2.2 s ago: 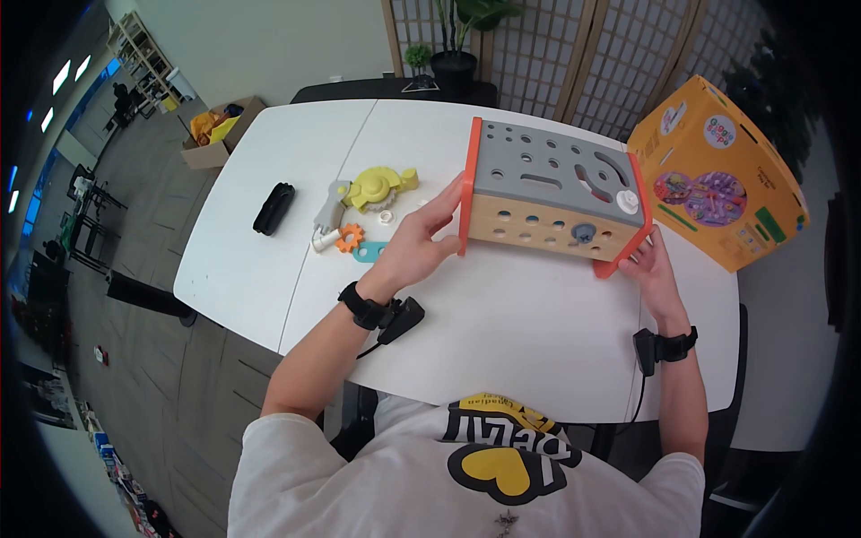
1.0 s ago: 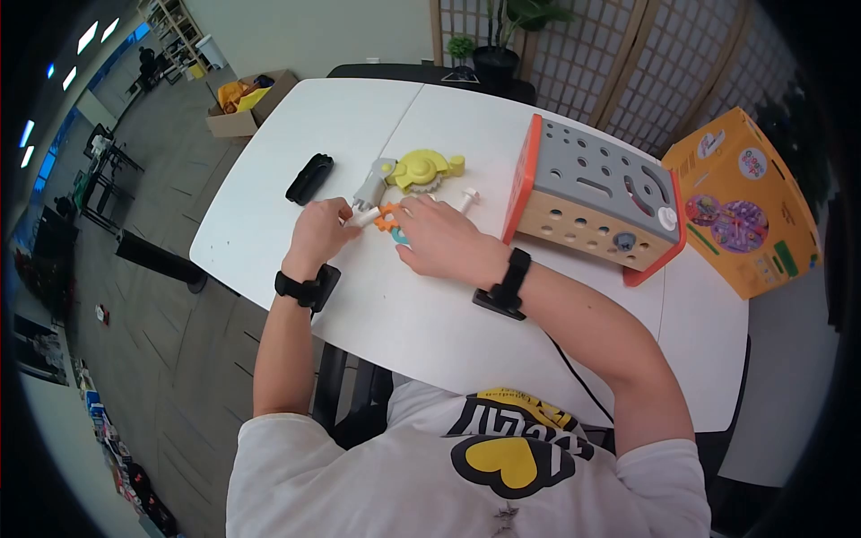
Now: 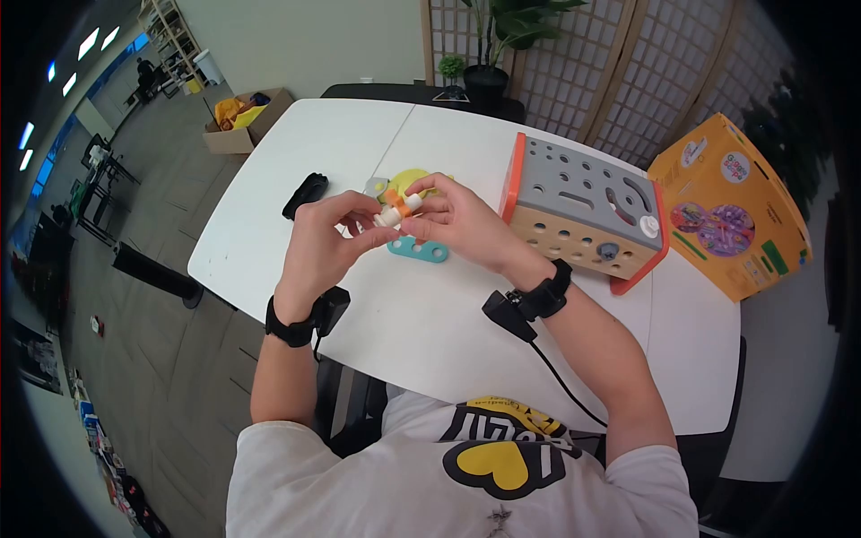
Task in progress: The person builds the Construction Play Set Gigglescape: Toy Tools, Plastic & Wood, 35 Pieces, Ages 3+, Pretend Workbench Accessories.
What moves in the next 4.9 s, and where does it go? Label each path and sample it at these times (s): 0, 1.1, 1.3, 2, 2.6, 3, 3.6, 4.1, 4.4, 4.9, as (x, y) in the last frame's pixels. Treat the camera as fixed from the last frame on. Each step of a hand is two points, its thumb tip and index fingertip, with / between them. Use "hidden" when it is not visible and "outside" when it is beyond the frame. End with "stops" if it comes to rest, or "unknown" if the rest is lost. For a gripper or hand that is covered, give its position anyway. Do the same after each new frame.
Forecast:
toy workbench with orange sides: (583, 208) (583, 208) (583, 208) (585, 208) (585, 207) (574, 208) (563, 211) (552, 219) stops
orange toy gear: (398, 206) (561, 250) (588, 259) (592, 244) (594, 243) (602, 250) stops
white toy bolt: (397, 211) (561, 247) (586, 254) (585, 250) (587, 249) (600, 259) stops
yellow and gray toy saw: (404, 183) (404, 183) (404, 183) (404, 183) (404, 183) (407, 178) (413, 168) (489, 114) (527, 133) (542, 146)
left hand: (396, 238)/(374, 216) (551, 280)/(539, 245) (560, 275)/(572, 215) (562, 262)/(587, 207) (557, 255)/(584, 210) (501, 179)/(494, 154) (375, 177)/(385, 153) (479, 118)/(479, 78) (512, 139)/(516, 97) (510, 152)/(515, 111)
right hand: (402, 223)/(406, 195) (565, 275)/(569, 252) (569, 272)/(573, 250) (570, 256)/(575, 235) (584, 273)/(590, 229) (642, 223)/(651, 195) (629, 221)/(625, 199) (621, 225)/(616, 200) (621, 225)/(616, 200) (629, 218)/(617, 199)

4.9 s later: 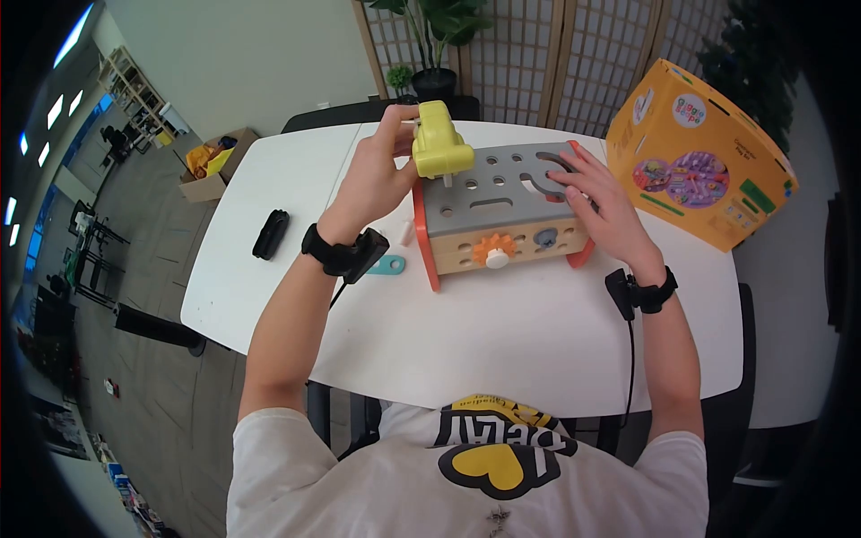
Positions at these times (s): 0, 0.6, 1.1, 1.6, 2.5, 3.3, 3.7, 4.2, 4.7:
toy workbench with orange sides: (500, 210) (528, 220) (528, 218) (529, 218) (535, 210) (522, 220) (529, 224) (523, 225) (531, 221)
white toy bolt: (406, 233) (408, 219) (424, 205) (428, 200) hidden (442, 229) stops
white toy nut: (371, 235) (371, 235) (371, 235) (371, 235) (371, 235) hidden hidden (378, 233) (436, 212)
left hand: (425, 155)/(421, 114) (409, 224)/(409, 214) (425, 203)/(410, 199) (427, 202)/(417, 196) (481, 260)/(447, 182) (422, 161)/(436, 199) (408, 178)/(424, 210) (379, 238)/(381, 226) (435, 227)/(423, 214)
right hand: (570, 192)/(556, 175) (597, 183)/(581, 170) (599, 183)/(584, 170) (597, 182)/(583, 170) (602, 221)/(596, 196) (591, 182)/(581, 194) (607, 179)/(597, 181) (575, 212)/(574, 193) (468, 243)/(456, 209)

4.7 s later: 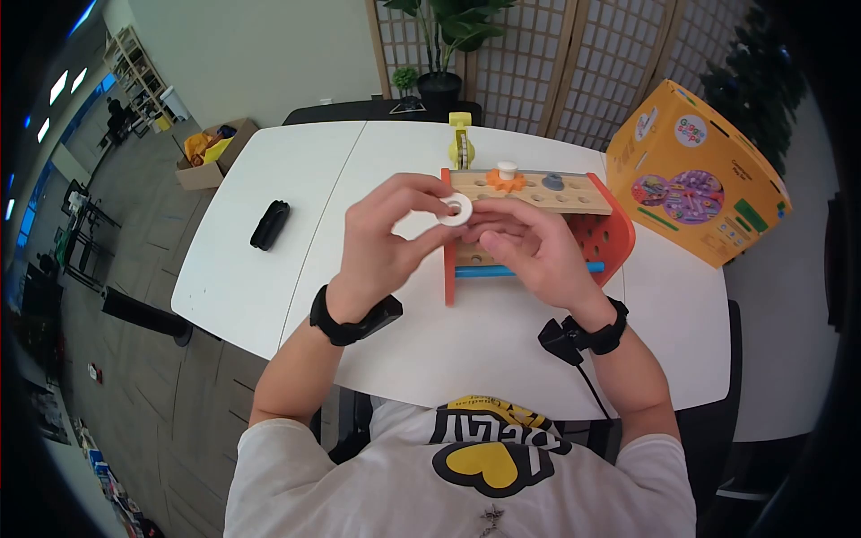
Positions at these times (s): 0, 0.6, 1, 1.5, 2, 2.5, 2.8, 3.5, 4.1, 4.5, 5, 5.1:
white toy nut: (456, 208) (479, 246) (479, 229) (475, 234) stops
left hand: (451, 223)/(442, 210) (435, 208)/(432, 194) (434, 226)/(432, 223) (433, 232)/(432, 231) (438, 240)/(436, 233) stops
right hand: (484, 240)/(472, 208) (489, 253)/(485, 240) (485, 236)/(486, 224) (480, 238)/(478, 231) stops

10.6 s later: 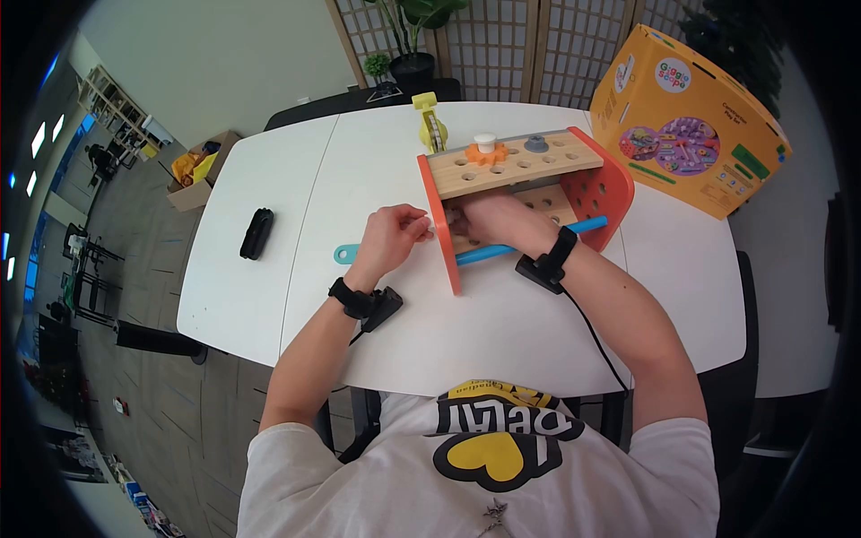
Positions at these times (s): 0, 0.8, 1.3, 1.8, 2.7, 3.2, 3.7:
toy workbench with orange sides: (521, 196) (521, 196) (521, 196) (521, 196) (507, 189) (507, 172) (509, 179)
white toy bolt: (430, 223) (430, 224) (431, 224) (430, 224) (429, 197) stops
white toy nut: (452, 217) (453, 217) hidden hidden (433, 197) hidden hidden
left hand: (424, 219)/(422, 220) (424, 219)/(423, 221) (424, 219)/(424, 221) (424, 219)/(424, 222) (405, 173)/(407, 191) (409, 151)/(418, 158) (430, 233)/(421, 172)
right hand: (456, 224)/(454, 212) (455, 224)/(452, 212) (457, 223)/(449, 210) (455, 221)/(449, 211) (613, 145)/(601, 124) (596, 148)/(578, 147) (592, 218)/(593, 181)

